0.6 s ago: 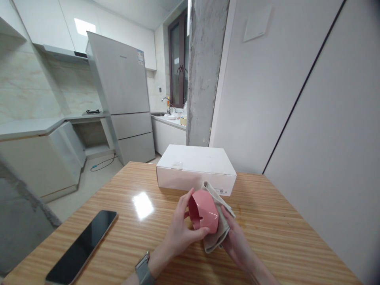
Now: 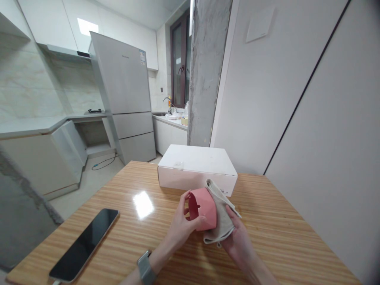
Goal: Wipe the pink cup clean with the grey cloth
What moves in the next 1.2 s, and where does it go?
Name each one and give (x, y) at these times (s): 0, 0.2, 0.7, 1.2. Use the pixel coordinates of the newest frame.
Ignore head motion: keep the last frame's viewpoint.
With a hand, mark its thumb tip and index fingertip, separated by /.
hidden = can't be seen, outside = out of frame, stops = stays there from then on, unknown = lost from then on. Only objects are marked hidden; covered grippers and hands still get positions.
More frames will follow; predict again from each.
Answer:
pink cup: (202, 209) (203, 211) (201, 210) (188, 198)
left hand: (205, 217)/(192, 193) (210, 231)/(194, 190) (209, 228)/(187, 187) (195, 208)/(176, 181)
right hand: (224, 205)/(212, 205) (224, 203)/(215, 201) (220, 204)/(212, 202) (231, 202)/(222, 199)

